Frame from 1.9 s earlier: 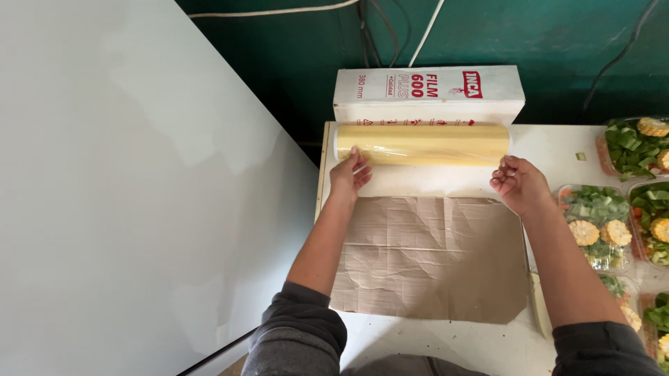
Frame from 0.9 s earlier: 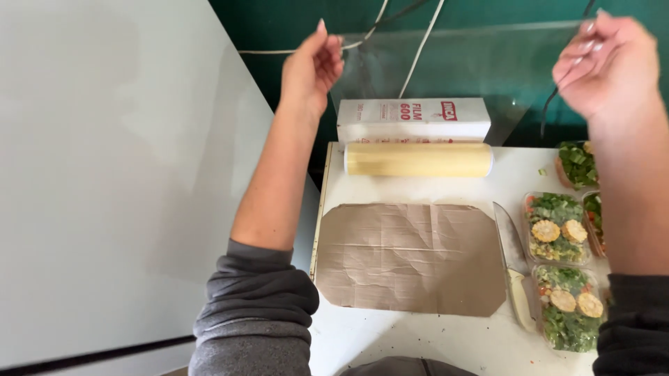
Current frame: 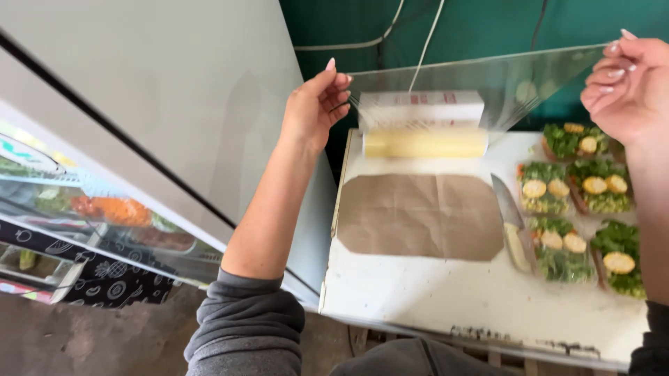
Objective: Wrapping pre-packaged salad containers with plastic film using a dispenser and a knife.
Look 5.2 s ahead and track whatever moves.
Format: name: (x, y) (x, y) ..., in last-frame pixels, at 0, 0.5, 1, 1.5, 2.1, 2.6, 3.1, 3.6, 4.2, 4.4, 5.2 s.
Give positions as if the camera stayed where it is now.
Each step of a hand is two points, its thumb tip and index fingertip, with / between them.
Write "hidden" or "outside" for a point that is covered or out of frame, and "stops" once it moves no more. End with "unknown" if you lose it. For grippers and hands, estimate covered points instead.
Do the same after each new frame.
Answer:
yellowish roll of plastic film: (424, 143) (430, 157) (435, 170) (430, 173) (434, 163) (426, 145) stops
clear sheet of plastic film: (455, 94) (450, 218) (437, 268) (425, 265) (430, 259) (421, 258) (441, 232) stops
left hand: (330, 67)/(341, 82) (331, 232)/(339, 242) (341, 333)/(346, 339) (351, 353)/(345, 350) (352, 331)/(349, 332) (352, 324)/(341, 331) (363, 310)/(362, 309) (542, 123)/(541, 118) (555, 110)/(529, 128) (550, 117)/(529, 135) (560, 120)/(542, 128)
right hand: (625, 44)/(624, 61) (606, 254)/(618, 269) (542, 367)/(542, 372) outside (488, 364)/(490, 367) (487, 357)/(485, 353) (552, 324)/(544, 321) (614, 118)/(603, 126) (590, 107)/(599, 122) (588, 110)/(598, 130) (598, 110)/(596, 128)

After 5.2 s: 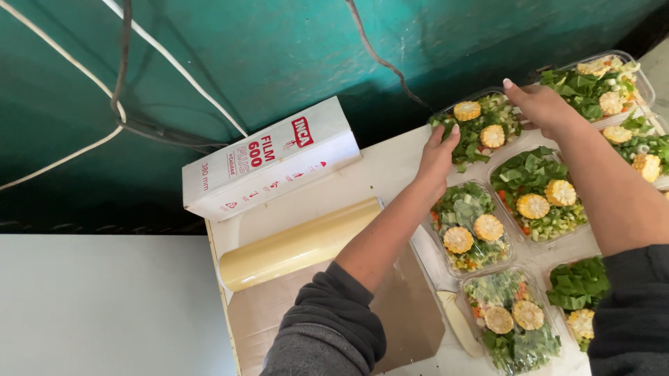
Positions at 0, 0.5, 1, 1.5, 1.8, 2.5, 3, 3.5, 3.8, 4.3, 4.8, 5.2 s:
clear salad container with corn slices: (478, 127) (444, 134) (351, 218) (323, 311) (326, 322) (334, 291) (329, 319) (334, 318) (333, 315) (325, 338) (330, 329) (330, 329)
left hand: (456, 128)/(440, 126) (415, 141)/(402, 131) (308, 237)/(304, 215) (282, 331)/(279, 308) (284, 341)/(282, 320) (297, 307)/(294, 290) (295, 324)/(289, 304) (301, 337)/(282, 326) (294, 334)/(288, 326) (300, 359)/(297, 354) outside outside
right hand: (504, 84)/(510, 96) (494, 85)/(487, 100) (393, 183)/(387, 185) (356, 293)/(352, 287) (361, 306)/(354, 302) (363, 286)/(365, 272) (326, 343)/(311, 336) (301, 334)/(290, 325) (304, 326)/(294, 320) (319, 356)/(312, 340) outside outside

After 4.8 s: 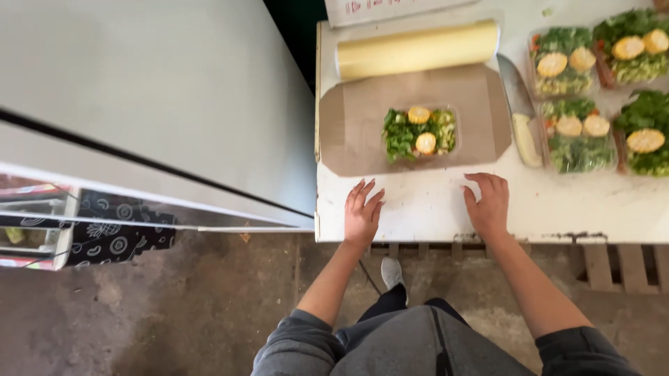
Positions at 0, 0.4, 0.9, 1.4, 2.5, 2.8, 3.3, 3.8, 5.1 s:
clear sheet of plastic film: (423, 162) (423, 162) (427, 165) (424, 172) (423, 178) (426, 150) (413, 120) (411, 129) (417, 134)
left hand: (380, 204)/(382, 193) (356, 243)/(355, 233) (349, 241)/(332, 241) (352, 246)/(343, 246) (340, 248)/(338, 266) (319, 195)/(322, 212) (321, 82)/(332, 84) (338, 101)/(344, 100) (398, 94)/(405, 115)
right hand: (465, 189)/(468, 177) (483, 235)/(488, 227) (493, 247)/(509, 249) (489, 253)/(498, 251) (507, 248)/(515, 266) (532, 188)/(540, 207) (520, 64)/(513, 74) (480, 83)/(473, 83) (420, 84)/(406, 110)

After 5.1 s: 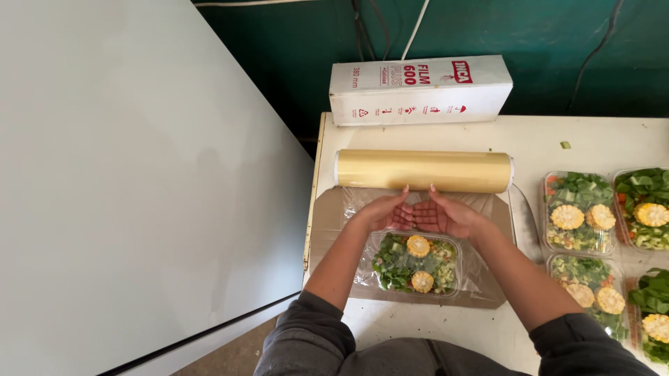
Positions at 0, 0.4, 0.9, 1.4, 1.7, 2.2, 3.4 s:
clear sheet of plastic film: (420, 242) (420, 240) (416, 235) (409, 232) stops
knife with cream handle: (528, 225) (528, 225) (528, 225) (520, 251) (529, 261) (396, 198) (535, 248)
left hand: (407, 188)/(413, 210) (389, 195)/(398, 203) (342, 201)/(349, 202) (368, 216)/(367, 198) (367, 219)/(365, 199) (367, 229)/(356, 206) (361, 224)/(358, 207)
right hand: (433, 185)/(414, 206) (447, 198)/(431, 205) (498, 224)/(493, 220) (515, 262)/(523, 255) (524, 275)/(546, 269) (450, 197)/(404, 186) (566, 274)/(552, 236)

